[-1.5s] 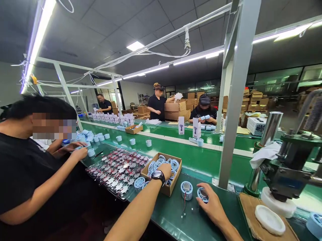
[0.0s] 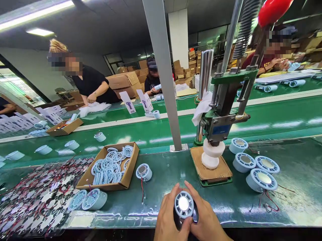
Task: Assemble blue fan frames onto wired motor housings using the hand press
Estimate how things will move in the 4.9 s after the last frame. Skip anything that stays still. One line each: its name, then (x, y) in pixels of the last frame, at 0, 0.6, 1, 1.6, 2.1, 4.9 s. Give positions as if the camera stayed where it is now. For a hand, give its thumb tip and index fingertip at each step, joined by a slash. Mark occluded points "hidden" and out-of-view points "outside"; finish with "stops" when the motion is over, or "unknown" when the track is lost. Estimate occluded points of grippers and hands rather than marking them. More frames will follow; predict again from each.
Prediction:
press lever with red knob: (274, 9) (274, 9) (274, 9) (272, 4) outside hidden
blue wired motor housing: (184, 209) (183, 201) (194, 154) (206, 152) (206, 157) hidden
blue round fan frame: (184, 204) (183, 197) (194, 150) (206, 148) (206, 152) hidden
left hand: (181, 219)/(178, 186) (187, 207)/(182, 185) (206, 163)/(198, 149) (218, 159)/(210, 143) (213, 174)/(207, 153) (164, 234)/(151, 206)

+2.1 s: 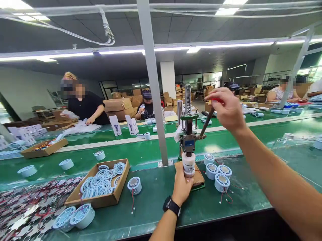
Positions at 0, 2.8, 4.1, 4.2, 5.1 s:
press lever with red knob: (215, 99) hidden hidden (202, 95) (202, 95)
blue wired motor housing: (189, 170) hidden (246, 177) stops
blue round fan frame: (189, 166) hidden (248, 173) stops
blue wired motor housing: (134, 185) hidden (159, 213) (160, 211) (161, 211)
blue round fan frame: hidden (141, 230) (158, 206) (159, 205) (161, 205)
left hand: (192, 180)/(188, 164) outside/(142, 215) (158, 215)/(153, 193) (159, 214)/(156, 193) (163, 210)/(158, 197)

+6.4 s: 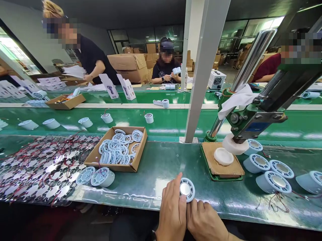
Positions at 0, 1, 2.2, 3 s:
blue wired motor housing: (186, 191) (184, 186) (188, 184) (186, 189)
blue round fan frame: (186, 189) (174, 177) (179, 167) (186, 186)
left hand: (181, 196)/(181, 176) (170, 185)/(172, 172) (177, 173)/(178, 165) (190, 198)/(186, 176)
right hand: (193, 211)/(191, 211) (194, 205)/(192, 207) (198, 205)/(196, 206) (190, 196)/(192, 172)

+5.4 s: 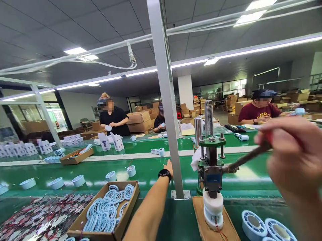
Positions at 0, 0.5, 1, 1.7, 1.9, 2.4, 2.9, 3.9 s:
blue wired motor housing: (213, 218) (213, 218) (213, 218) outside outside outside stops
blue round fan frame: (213, 212) (213, 212) (213, 212) outside outside outside stops
blue wired motor housing: hidden (163, 193) (174, 226) stops
blue round fan frame: hidden hidden (126, 199) (145, 233) outside outside outside outside
blue wired motor housing: (131, 171) (131, 171) (131, 171) (131, 171) (131, 171) (131, 171) (147, 176) outside

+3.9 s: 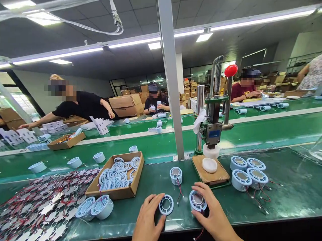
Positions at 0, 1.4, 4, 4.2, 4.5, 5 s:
press lever with red knob: (231, 70) hidden hidden (282, 79) (228, 69) (230, 69)
blue round fan frame: (166, 204) (199, 198) (209, 160) stops
blue wired motor housing: (198, 201) (199, 196) (209, 163) stops
blue wired motor housing: (133, 149) (133, 149) hidden (157, 147) (157, 152) (154, 159)
left hand: (161, 214)/(165, 194) (202, 204)/(194, 176) (163, 141)/(160, 136) (161, 147)/(159, 142) (161, 150)/(159, 146) (152, 187)/(164, 171)
right hand: (197, 208)/(191, 190) (202, 207)/(200, 182) unknown

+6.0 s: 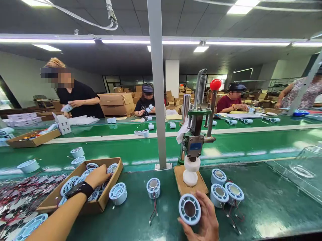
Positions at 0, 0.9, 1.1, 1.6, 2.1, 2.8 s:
blue wired motor housing: (153, 187) (153, 187) (153, 191) (171, 227) (169, 226) (168, 223)
blue round fan frame: (190, 208) (234, 197) stops
blue wired motor housing: (190, 211) (232, 200) stops
blue round fan frame: (112, 169) (144, 227) (144, 227) (151, 235) (170, 224) (168, 221)
left hand: (109, 173)/(106, 174) (137, 224)/(142, 215) (141, 235)/(147, 212) outside/(151, 217) (167, 240)/(167, 202) (169, 226)/(166, 202)
right hand: (181, 220)/(199, 197) (180, 206)/(174, 192) (151, 197)/(149, 184) (172, 240)/(171, 213) (173, 240)/(173, 207) (185, 205)/(176, 181)

